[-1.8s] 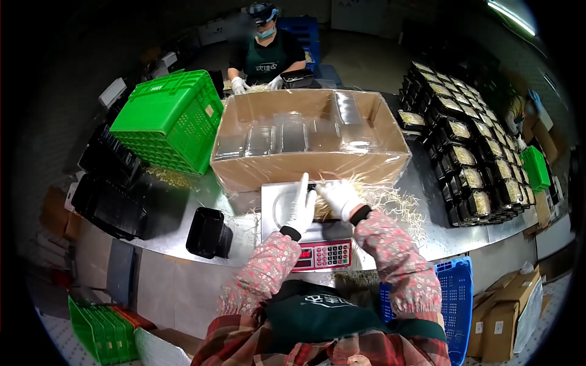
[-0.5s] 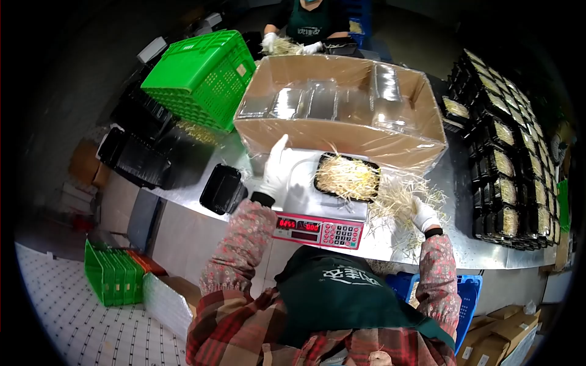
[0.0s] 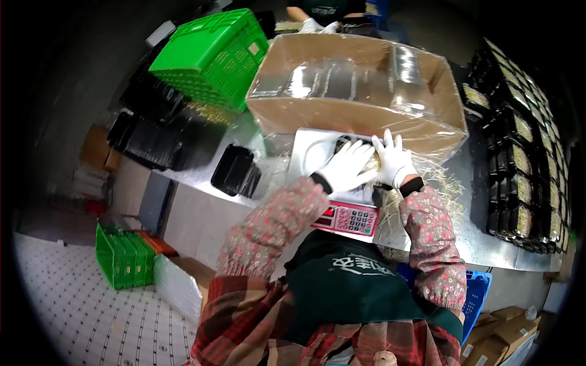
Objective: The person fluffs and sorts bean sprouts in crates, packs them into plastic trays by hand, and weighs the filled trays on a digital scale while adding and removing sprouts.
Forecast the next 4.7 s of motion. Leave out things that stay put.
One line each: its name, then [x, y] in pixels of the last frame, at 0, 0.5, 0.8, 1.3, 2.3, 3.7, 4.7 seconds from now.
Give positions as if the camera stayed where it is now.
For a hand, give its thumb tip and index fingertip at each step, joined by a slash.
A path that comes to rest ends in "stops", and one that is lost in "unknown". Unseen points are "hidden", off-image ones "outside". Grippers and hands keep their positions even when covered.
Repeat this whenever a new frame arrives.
clear plastic lid: hidden hidden hidden hidden hidden [356, 138] [353, 163]
left hand: [368, 175]/[370, 152] [371, 176]/[371, 147] [333, 159]/[343, 134] [352, 163]/[349, 145] [372, 176]/[374, 150] [299, 125]/[311, 117] [326, 150]/[329, 143]
right hand: [370, 180]/[377, 135] [416, 170]/[419, 169] [432, 192]/[434, 182] [361, 179]/[370, 149] [366, 167]/[377, 141] [399, 172]/[388, 151] [377, 146]/[378, 147]

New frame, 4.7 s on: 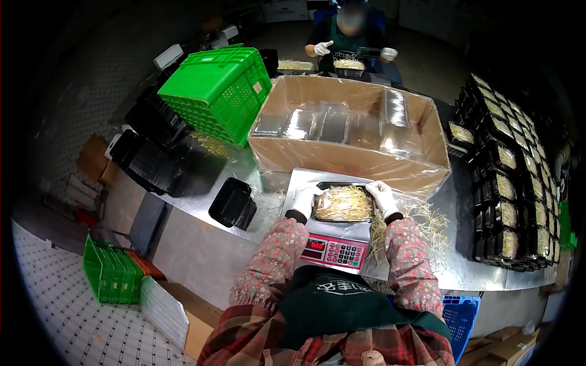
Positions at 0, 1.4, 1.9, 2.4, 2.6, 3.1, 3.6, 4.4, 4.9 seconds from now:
black plastic tray filled with bean sprouts: [343, 202] [511, 181] [514, 181] [514, 181] [514, 181] hidden hidden hidden hidden
empty black plastic tray: [230, 202] [230, 202] [230, 202] [230, 200] [235, 181] [423, 230] stops
clear plastic lid: [343, 201] [512, 180] [515, 180] [515, 180] [515, 180] hidden hidden hidden hidden
left hand: [319, 189]/[322, 183] [364, 203]/[363, 194] [237, 200]/[215, 192] [236, 211]/[233, 211] [246, 196]/[239, 200] [405, 238]/[412, 237] [429, 329]/[434, 325] [428, 317]/[417, 314] [431, 339]/[429, 334]
right hand: [366, 186]/[367, 187] [513, 188]/[514, 193] [480, 216]/[483, 214] [406, 277]/[416, 267] [410, 273]/[419, 267] [399, 297]/[405, 290] outside [428, 359]/[438, 361] [426, 347]/[427, 343]

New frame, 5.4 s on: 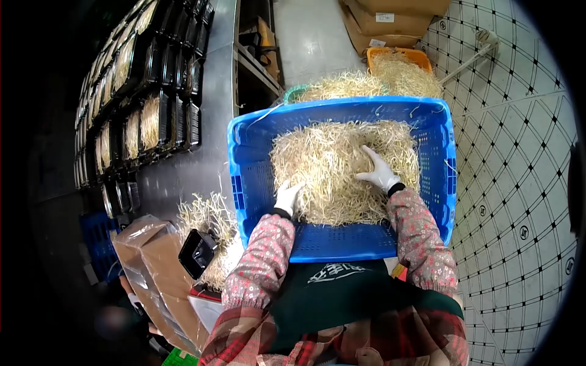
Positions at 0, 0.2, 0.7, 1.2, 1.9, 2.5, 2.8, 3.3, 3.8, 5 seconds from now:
handful of bean sprouts: hidden hidden hidden hidden hidden [335, 159] [339, 168] [373, 144] [385, 134] hidden
left hand: [304, 183]/[298, 176] [293, 187]/[288, 177] [317, 177]/[292, 168] [295, 179]/[283, 172] [320, 215]/[300, 183] [323, 173]/[321, 142] [322, 184]/[314, 169] [313, 188]/[322, 167] [318, 210]/[316, 187] [338, 253]/[339, 237]
right hand: [357, 174]/[365, 144] [371, 160]/[381, 144] [345, 173]/[360, 155] [361, 163]/[374, 149] [368, 156]/[385, 130] [355, 170]/[347, 133] [370, 166]/[361, 147] [381, 160]/[388, 134] [393, 165]/[405, 133] [455, 188]/[463, 183]

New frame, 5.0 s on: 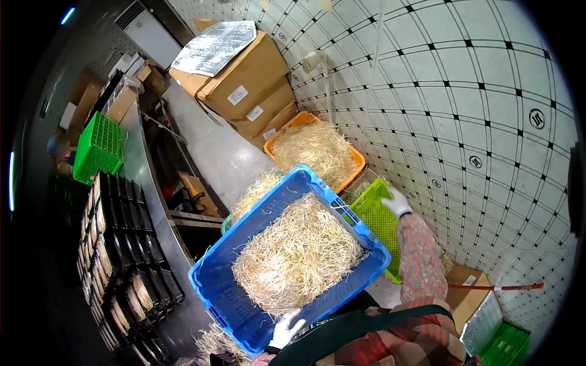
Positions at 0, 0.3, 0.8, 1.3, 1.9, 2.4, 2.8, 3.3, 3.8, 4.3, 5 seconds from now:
left hand: [304, 323]/[299, 311] [314, 327]/[311, 315] [312, 324]/[310, 316] [313, 327]/[307, 318] [295, 315]/[293, 315] [298, 315]/[299, 319] [312, 280]/[294, 285] [335, 157]/[317, 169] [318, 158]/[302, 158] [324, 190]/[320, 189] [321, 183]/[310, 184]
right hand: [381, 202]/[387, 190] [396, 305]/[403, 301] [385, 326]/[389, 323] [407, 328]/[408, 327] [420, 268]/[421, 261] [424, 225]/[428, 216] [377, 166]/[377, 157] [345, 145]/[353, 138] [320, 150]/[317, 139] [349, 176]/[350, 172] [350, 161]/[348, 159]

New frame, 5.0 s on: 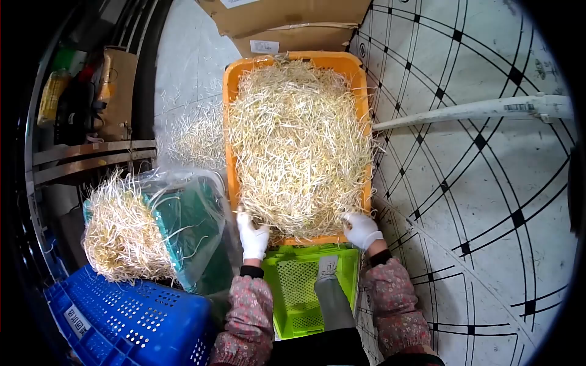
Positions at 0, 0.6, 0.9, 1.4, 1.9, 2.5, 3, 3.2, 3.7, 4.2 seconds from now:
left hand: [267, 220]/[249, 204] [321, 222]/[322, 204] [328, 200]/[328, 191] [291, 232]/[266, 200] [280, 218]/[268, 195] [274, 145]/[264, 129] [272, 144]/[262, 126] [273, 145]/[264, 126] [273, 141]/[264, 124] [273, 137]/[265, 119]
right hand: [344, 226]/[344, 214] [327, 204]/[339, 186] [336, 189]/[338, 181] [309, 225]/[316, 183] [300, 220]/[300, 185] [299, 171]/[308, 139] [295, 122]/[293, 96] [328, 99]/[327, 80] [323, 93]/[333, 76] [278, 188]/[279, 161]

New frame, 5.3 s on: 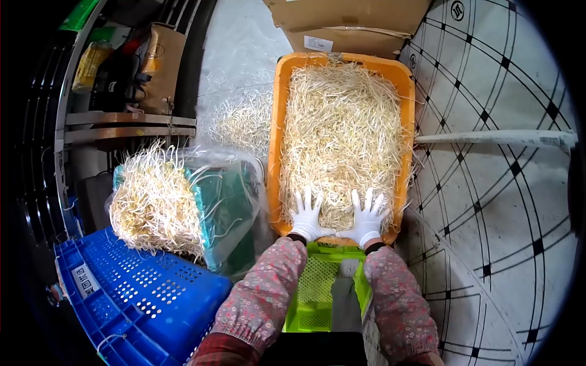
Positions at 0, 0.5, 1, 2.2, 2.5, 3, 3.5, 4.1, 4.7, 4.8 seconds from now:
handful of bean sprouts: hidden hidden hidden hidden hidden hidden [131, 309] [130, 306] [113, 302] [105, 291]
left hand: [332, 230]/[321, 190] [328, 232]/[319, 196] outside/[322, 345] outside outside [109, 364]/[94, 348] [129, 309]/[119, 291] [126, 301]/[122, 286] [118, 314]/[115, 304] [121, 315]/[114, 305]
right hand: [339, 232]/[355, 188] [347, 233]/[363, 196] [388, 297]/[401, 240] outside outside [138, 332]/[122, 310] [141, 322]/[131, 299] [137, 317]/[128, 299] [119, 316]/[120, 309] [115, 309]/[111, 294]

